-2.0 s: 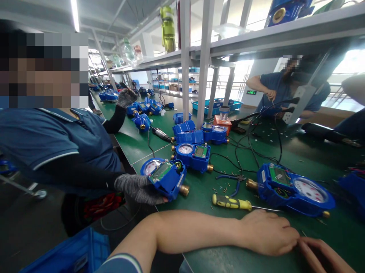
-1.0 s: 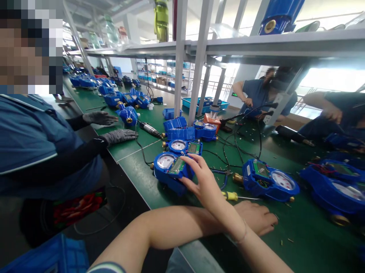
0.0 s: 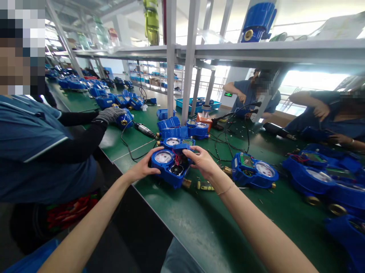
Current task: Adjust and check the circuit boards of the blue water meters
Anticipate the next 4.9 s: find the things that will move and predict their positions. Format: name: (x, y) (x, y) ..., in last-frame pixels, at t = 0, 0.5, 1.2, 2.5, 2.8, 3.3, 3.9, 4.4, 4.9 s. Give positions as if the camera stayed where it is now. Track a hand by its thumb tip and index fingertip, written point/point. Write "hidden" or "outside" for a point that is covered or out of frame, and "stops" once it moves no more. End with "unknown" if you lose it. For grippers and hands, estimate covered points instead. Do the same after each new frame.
blue water meter with circuit board: (171, 166) (181, 204) (207, 212) (200, 213) (201, 214) (201, 215) (202, 216) (199, 223) (196, 218)
left hand: (162, 171)/(163, 149) (171, 216)/(173, 180) (223, 198)/(224, 184) (225, 189)/(216, 175) (223, 189)/(216, 175) (224, 189)/(218, 176) (226, 195)/(221, 183) (222, 219)/(224, 211) (211, 230)/(209, 192)
right hand: (182, 150)/(187, 149) (206, 176)/(200, 173) (240, 183)/(230, 182) unknown

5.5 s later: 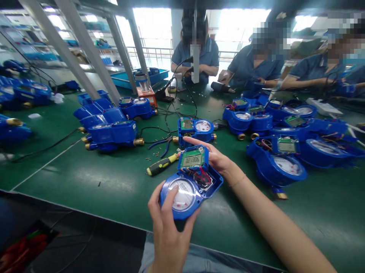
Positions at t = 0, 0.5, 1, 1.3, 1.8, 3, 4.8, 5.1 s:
blue water meter with circuit board: (189, 186) (193, 186) (193, 187) (192, 188) (194, 191) (193, 188) (193, 191) (199, 198)
left hand: (191, 205)/(177, 186) (178, 173)/(172, 149) (194, 175)/(200, 148) (195, 178)/(201, 151) (196, 180)/(200, 144) (188, 170)/(176, 142) (190, 166)/(190, 153) (197, 171)/(195, 153)
right hand: (201, 154)/(184, 138) (206, 154)/(187, 141) (223, 192)/(220, 181) (195, 196)/(201, 181) (195, 200)/(204, 186) (194, 195)/(202, 184) (190, 204)/(204, 192) (197, 210)/(210, 194)

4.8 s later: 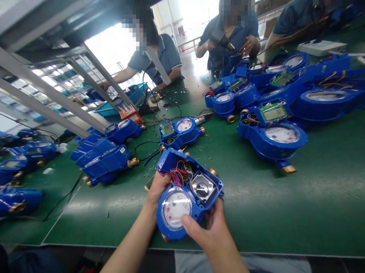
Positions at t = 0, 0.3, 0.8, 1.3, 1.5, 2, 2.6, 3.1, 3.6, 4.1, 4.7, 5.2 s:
blue water meter with circuit board: (187, 197) (190, 211) (213, 236) outside outside (355, 137) (337, 137) (327, 141) (325, 136) (300, 128) (294, 126) (291, 126)
blue water meter with circuit board: (221, 102) (221, 102) (221, 102) (221, 102) (221, 102) (221, 102) (219, 100) (202, 83) (201, 86) stops
blue water meter with circuit board: (273, 132) (273, 132) (273, 132) (273, 132) (273, 132) (273, 132) (273, 132) (273, 132) (263, 133) (232, 115) (214, 97) (201, 102)
left hand: (173, 173)/(177, 157) (179, 177)/(180, 156) (198, 187)/(192, 155) outside outside (242, 185)/(251, 173) (237, 102)/(230, 95) (220, 88)/(214, 84) (259, 118)/(249, 103) (246, 132)/(250, 117) (236, 112)/(231, 98) (187, 170)/(195, 167)
right hand: (183, 213)/(203, 192) (188, 219)/(209, 193) (210, 236)/(227, 199) outside outside outside/(356, 131) (359, 132)/(328, 131) (339, 138)/(326, 142) (333, 136)/(312, 135) (299, 127)/(293, 126) (293, 142)/(288, 139) (201, 145)/(198, 131)

